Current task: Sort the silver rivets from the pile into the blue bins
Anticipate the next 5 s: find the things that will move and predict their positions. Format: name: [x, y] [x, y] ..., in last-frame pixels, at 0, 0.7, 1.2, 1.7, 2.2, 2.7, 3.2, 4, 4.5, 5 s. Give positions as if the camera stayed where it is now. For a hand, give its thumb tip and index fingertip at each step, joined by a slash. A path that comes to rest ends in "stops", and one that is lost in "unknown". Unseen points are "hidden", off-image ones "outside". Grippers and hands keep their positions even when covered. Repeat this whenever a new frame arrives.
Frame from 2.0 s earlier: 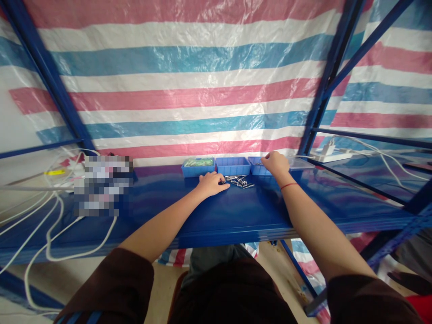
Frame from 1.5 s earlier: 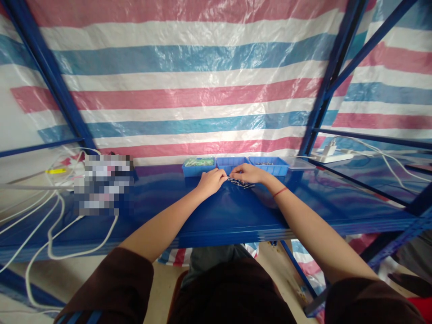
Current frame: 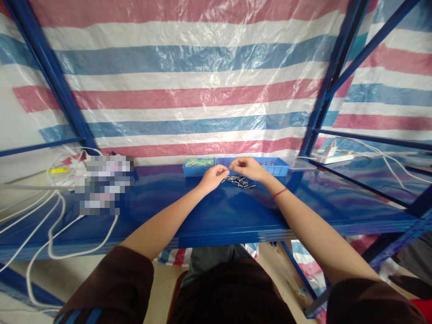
silver rivet: hidden [224, 178] [226, 168] [228, 167] [231, 161] [256, 158] hidden hidden hidden hidden
left hand: [228, 172]/[228, 171] [223, 177]/[223, 181] [226, 169]/[228, 170] [228, 170]/[228, 171] [228, 171]/[226, 165] [233, 184]/[235, 180] [232, 185]/[234, 184] [232, 185]/[235, 182] [230, 172]/[230, 172] [228, 169]/[229, 169]
right hand: [231, 168]/[231, 169] [255, 156]/[253, 152] [229, 167]/[229, 168] [228, 167]/[228, 166] [236, 162]/[235, 165] [256, 161]/[255, 163] [246, 176]/[242, 177] [244, 178]/[242, 179] [232, 174]/[231, 176] [232, 173]/[232, 174]

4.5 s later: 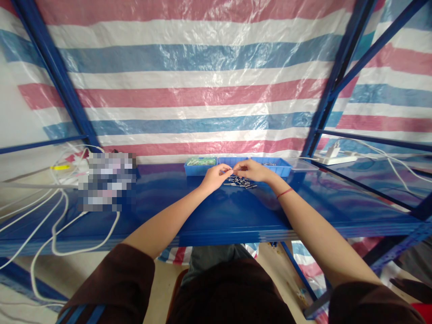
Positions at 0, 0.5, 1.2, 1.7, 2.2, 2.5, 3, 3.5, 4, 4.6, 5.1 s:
silver rivet: [233, 170] [232, 169] [261, 149] hidden hidden hidden hidden hidden hidden hidden hidden
silver rivet: hidden hidden hidden hidden hidden [226, 181] [229, 171] [229, 170] [230, 167] hidden hidden
left hand: [232, 172]/[232, 171] [230, 169]/[231, 169] [233, 183]/[233, 176] [231, 184]/[234, 181] [228, 178]/[232, 176] [222, 176]/[227, 174] [222, 175]/[227, 171] [228, 170]/[228, 171] [228, 169]/[228, 168] [230, 185]/[227, 182] [227, 183]/[229, 183]
right hand: [234, 174]/[233, 176] [234, 173]/[233, 174] [260, 149]/[261, 153] [253, 154]/[252, 152] [235, 179]/[231, 179] [231, 183]/[227, 184] [232, 173]/[231, 175] [230, 173]/[229, 176] [231, 168]/[232, 167] [265, 151]/[265, 152] [249, 157]/[246, 159]

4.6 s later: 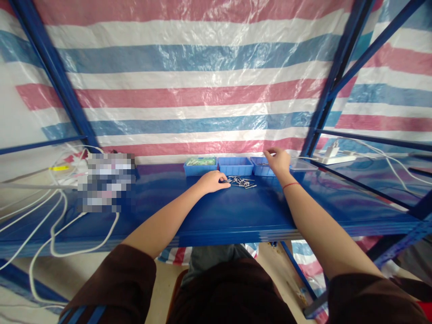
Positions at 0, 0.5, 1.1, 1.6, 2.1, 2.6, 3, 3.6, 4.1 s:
silver rivet: hidden [228, 182] [230, 170] [230, 169] [239, 157] hidden hidden hidden hidden
silver rivet: hidden hidden hidden hidden hidden [228, 182] [231, 174] [231, 169] [230, 167]
left hand: [229, 185]/[227, 182] [227, 183]/[229, 183] [230, 174]/[229, 169] [228, 168]/[228, 168] [229, 178]/[228, 173] [227, 182]/[228, 184] [229, 175]/[230, 175] [229, 169]/[228, 168] [226, 169]/[227, 169]
right hand: [264, 151]/[264, 152] [248, 157]/[246, 159] [231, 172]/[227, 174] [230, 172]/[228, 172] [240, 156]/[239, 158] [256, 154]/[253, 153] [232, 176]/[230, 177] [230, 172]/[230, 174] [234, 168]/[231, 169]

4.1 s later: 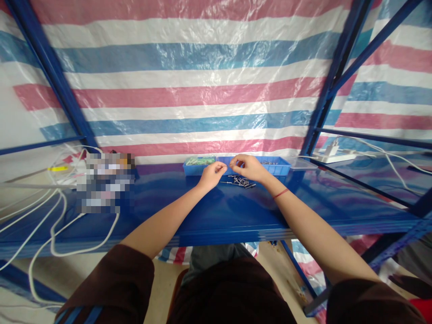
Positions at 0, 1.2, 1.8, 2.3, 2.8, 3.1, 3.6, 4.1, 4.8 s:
silver rivet: hidden [229, 168] [229, 165] [264, 152] hidden hidden hidden hidden hidden
left hand: [226, 168]/[227, 168] [229, 168]/[226, 167] [226, 167]/[225, 167] [234, 183]/[236, 176] [235, 186]/[238, 181] [235, 186]/[238, 179] [231, 172]/[234, 174] [230, 170]/[230, 170] [231, 171]/[230, 165]
right hand: [233, 168]/[230, 168] [230, 172]/[230, 175] [231, 166]/[231, 167] [262, 151]/[262, 152] [253, 177]/[250, 178] [252, 176]/[251, 178] [232, 168]/[231, 164] [232, 167]/[230, 167] [234, 166]/[233, 168]

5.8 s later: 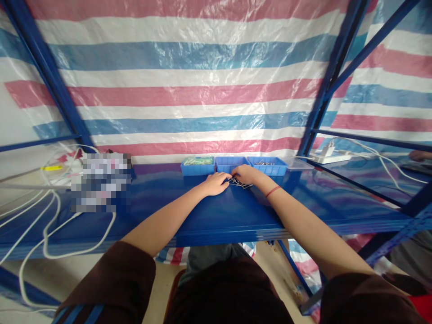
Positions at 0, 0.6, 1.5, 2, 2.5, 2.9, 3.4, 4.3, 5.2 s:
silver rivet: hidden hidden hidden hidden hidden hidden hidden [234, 184] [227, 169]
left hand: [229, 183]/[232, 178] [227, 174]/[226, 176] [224, 168]/[223, 167] [229, 183]/[227, 184] [224, 170]/[226, 172] [226, 169]/[225, 167] [224, 166]/[224, 166] [234, 185]/[236, 186] [225, 171]/[226, 169]
right hand: [237, 176]/[230, 178] [226, 171]/[225, 168] [229, 166]/[227, 166] [261, 154]/[263, 153] [229, 173]/[227, 175] [225, 172]/[225, 174] [229, 166]/[229, 167] [257, 154]/[264, 150] [227, 169]/[227, 171]

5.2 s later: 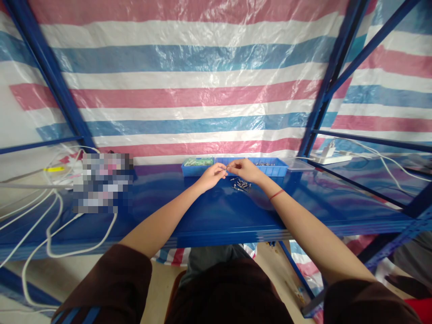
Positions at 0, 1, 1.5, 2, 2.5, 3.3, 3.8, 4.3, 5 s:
silver rivet: hidden hidden hidden [227, 183] [227, 174] [228, 171] [230, 169] hidden hidden
silver rivet: hidden hidden hidden hidden hidden hidden hidden [236, 186] [231, 173]
left hand: [225, 172]/[226, 170] [225, 168]/[222, 165] [236, 185]/[239, 181] [228, 182]/[228, 186] [225, 176]/[228, 171] [229, 174]/[230, 175] [229, 171]/[228, 170] [236, 188]/[239, 189] [230, 175]/[228, 173]
right hand: [227, 169]/[227, 172] [229, 166]/[228, 170] [263, 152]/[265, 156] [245, 161]/[245, 164] [233, 175]/[229, 173] [226, 170]/[229, 172] [230, 170]/[229, 173] [255, 156]/[257, 158] [230, 175]/[231, 178]

